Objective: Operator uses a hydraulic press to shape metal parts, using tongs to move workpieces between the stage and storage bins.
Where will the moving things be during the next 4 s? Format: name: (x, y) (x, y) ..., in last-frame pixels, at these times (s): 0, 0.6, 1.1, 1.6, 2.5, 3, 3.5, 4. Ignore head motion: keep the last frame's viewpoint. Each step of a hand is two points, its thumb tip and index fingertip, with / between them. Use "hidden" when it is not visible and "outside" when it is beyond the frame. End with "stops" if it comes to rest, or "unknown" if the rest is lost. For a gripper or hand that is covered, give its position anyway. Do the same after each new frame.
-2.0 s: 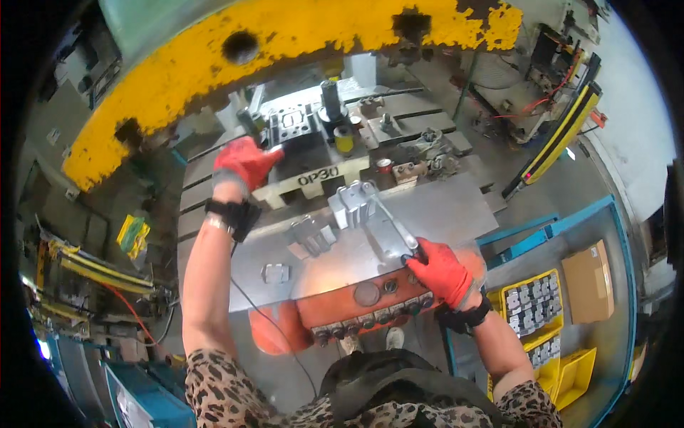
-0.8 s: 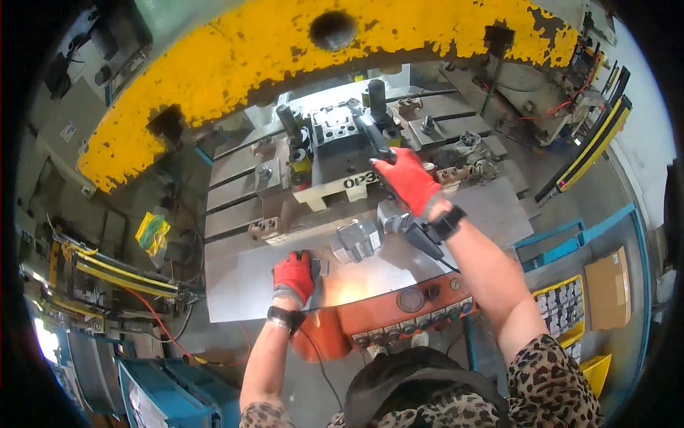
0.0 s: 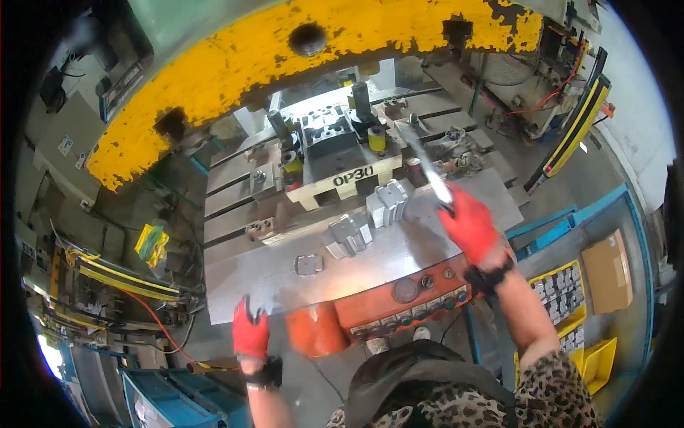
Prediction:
metal tongs: (431, 174) hidden hidden hidden (454, 232) (432, 219) (437, 229) (442, 230)
stamped metal plate: (323, 119) (323, 119) (323, 119) (323, 119) hidden hidden hidden (310, 264)
left hand: (267, 315)/(249, 299) (308, 342)/(301, 335) (311, 336)/(306, 330) (261, 296)/(250, 302) (325, 108)/(303, 113) (344, 108)/(318, 110) (339, 108)/(320, 103) (322, 268)/(293, 252)
right hand: (446, 212)/(449, 192) (488, 270)/(486, 262) (486, 266)/(485, 258) (496, 273)/(494, 266) (466, 280)/(472, 256) (440, 257)/(445, 236) (449, 269)/(450, 250) (457, 271)/(451, 260)

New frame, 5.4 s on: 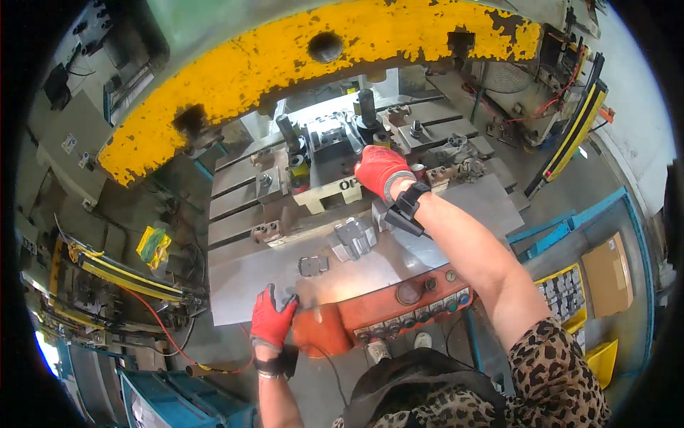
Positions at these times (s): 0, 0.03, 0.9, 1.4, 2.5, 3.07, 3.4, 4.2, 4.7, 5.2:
metal tongs: (355, 139) (355, 139) (352, 136) (360, 131) (391, 247) (367, 140) (367, 136) (528, 244) hidden hidden
stamped metal plate: (327, 127) (327, 127) (326, 126) (330, 126) (326, 227) (329, 127) stops
left hand: (295, 301)/(269, 285) (295, 302)/(269, 286) (282, 303)/(262, 293) (283, 329)/(263, 322) (313, 244)/(314, 228) (242, 300)/(250, 287) (247, 323)/(249, 314) (306, 340)/(303, 335) (308, 334)/(304, 334) (309, 336)/(305, 337)
right hand: (364, 165)/(365, 167) (363, 166)/(365, 168) (365, 160)/(367, 162) (373, 149)/(374, 147) (417, 285)/(416, 271) (371, 157)/(380, 163) (368, 156)/(381, 159) (513, 279)/(519, 268) (484, 270)/(482, 270) (482, 272)/(481, 269)

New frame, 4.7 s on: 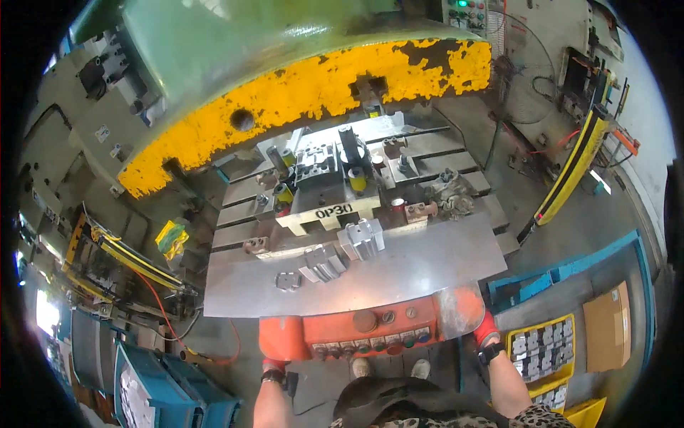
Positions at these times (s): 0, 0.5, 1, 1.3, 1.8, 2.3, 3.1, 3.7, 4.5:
metal tongs: hidden hidden hidden hidden (511, 343) (397, 260) (361, 205) (332, 174) (494, 309)
stamped metal plate: (361, 232) (361, 232) (361, 232) (361, 232) (361, 232) (361, 232) (327, 175) (320, 157) (320, 156)
left hand: (285, 340)/(282, 340) (286, 342)/(283, 342) (269, 349)/(266, 348) (271, 224)/(258, 226) (336, 147)/(324, 144) (286, 218)/(266, 214) (306, 279)/(282, 272) (287, 288)/(264, 271) (277, 343)/(281, 341)
right hand: (462, 310)/(463, 310) (461, 312)/(462, 308) (470, 308)/(465, 312) (471, 311)/(468, 310) (486, 371)/(501, 362) (403, 292)/(409, 271) (364, 242)/(369, 241) (331, 199)/(343, 197) (480, 330)/(488, 324)

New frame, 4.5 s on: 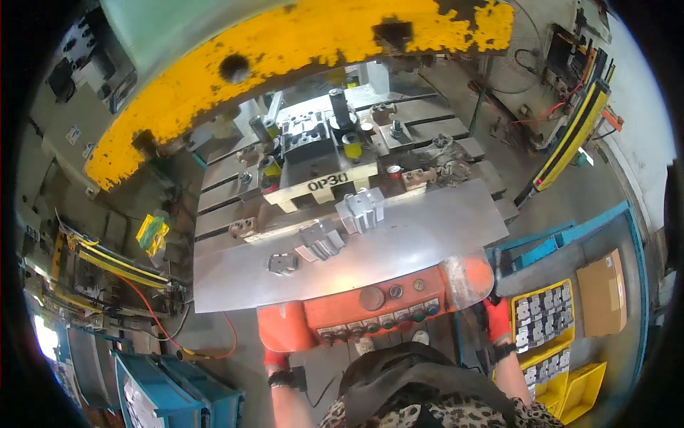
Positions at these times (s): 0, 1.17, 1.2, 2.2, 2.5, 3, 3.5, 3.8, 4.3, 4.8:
metal tongs: (496, 276) hidden hidden (407, 228) (410, 227) (385, 196) (327, 142) (328, 142) (511, 266) (503, 276)
stamped metal plate: (303, 126) hidden hidden hidden (276, 228) (292, 255) (281, 260) stops
stamped metal plate: (361, 203) (361, 203) (361, 203) (361, 203) (361, 200) (333, 162) (308, 127) stops
left hand: (276, 332)/(280, 329) (273, 338)/(265, 338) (265, 330)/(258, 332) (300, 122)/(277, 130) (279, 228)/(257, 233) (298, 258)/(271, 254) (289, 266)/(259, 252) (275, 267)/(246, 252) (255, 330)/(254, 326) (275, 324)/(276, 321)
right hand: (484, 298)/(491, 291) (470, 282)/(467, 277) (471, 283)/(467, 278) (426, 277)/(431, 250) (429, 271)/(429, 255) (396, 239)/(398, 240) (325, 167)/(336, 167) (343, 172)/(347, 158) (493, 290)/(498, 284) (487, 298)/(484, 300)

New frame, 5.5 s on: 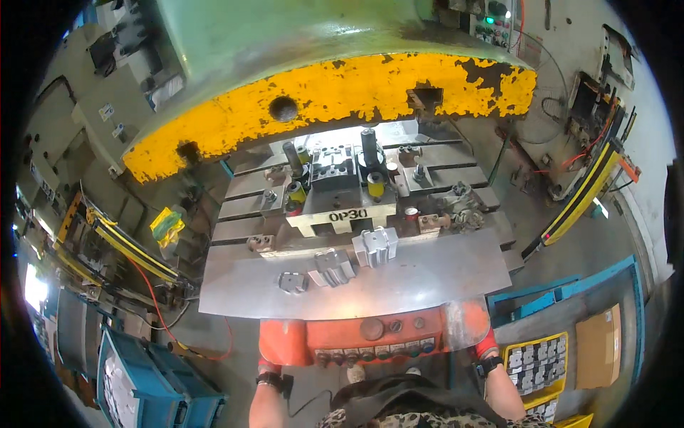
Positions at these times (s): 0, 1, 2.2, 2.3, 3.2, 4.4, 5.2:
metal tongs: hidden hidden (498, 328) (465, 298) (400, 251) (364, 192) hidden
stamped metal plate: (375, 241) (375, 241) (375, 241) (375, 241) (352, 223) (333, 158) (333, 158)
left hand: (277, 341)/(276, 340) (281, 339)/(278, 340) (353, 149)/(336, 149) (350, 145)/(332, 146) (307, 281)/(288, 273) (256, 288)/(240, 277) (287, 341)/(283, 340)
right hand: (463, 321)/(464, 322) (470, 321)/(466, 324) (472, 369)/(487, 355) (457, 351)/(470, 330) (407, 291)/(409, 285) (383, 224)/(387, 207) (466, 326)/(467, 322)

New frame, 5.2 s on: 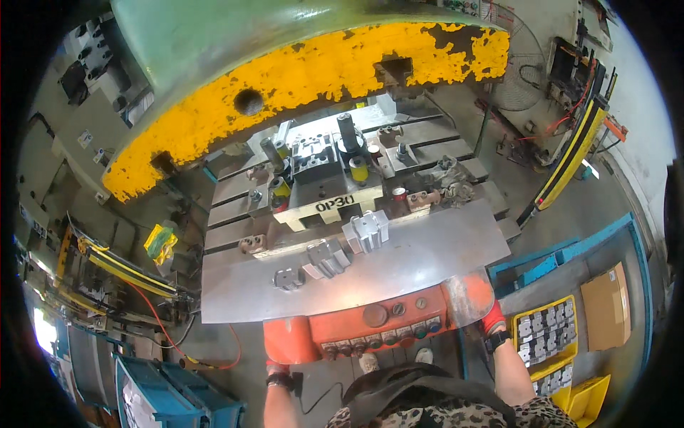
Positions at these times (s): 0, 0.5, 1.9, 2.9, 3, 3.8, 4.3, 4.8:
metal tongs: hidden hidden (413, 257) (356, 192) (340, 175) (331, 161) (335, 157) (337, 165)
stamped metal plate: (312, 149) hidden hidden (295, 274) (290, 275) stops
stamped metal plate: (367, 226) (367, 226) (367, 226) (318, 163) (314, 146) (309, 149) stops
left hand: (293, 339)/(290, 339) (289, 345)/(286, 346) (319, 134)/(298, 138) (303, 274)/(279, 270) (298, 277)/(273, 270) (245, 295)/(228, 288) (239, 304)/(224, 299) (235, 324)/(225, 322)
right hand: (470, 300)/(471, 297) (472, 297)/(470, 291) (427, 306)/(435, 276) (359, 229)/(365, 230) (336, 201)/(344, 200) (342, 188)/(349, 182) (367, 175)/(363, 163) (360, 187)/(357, 172)

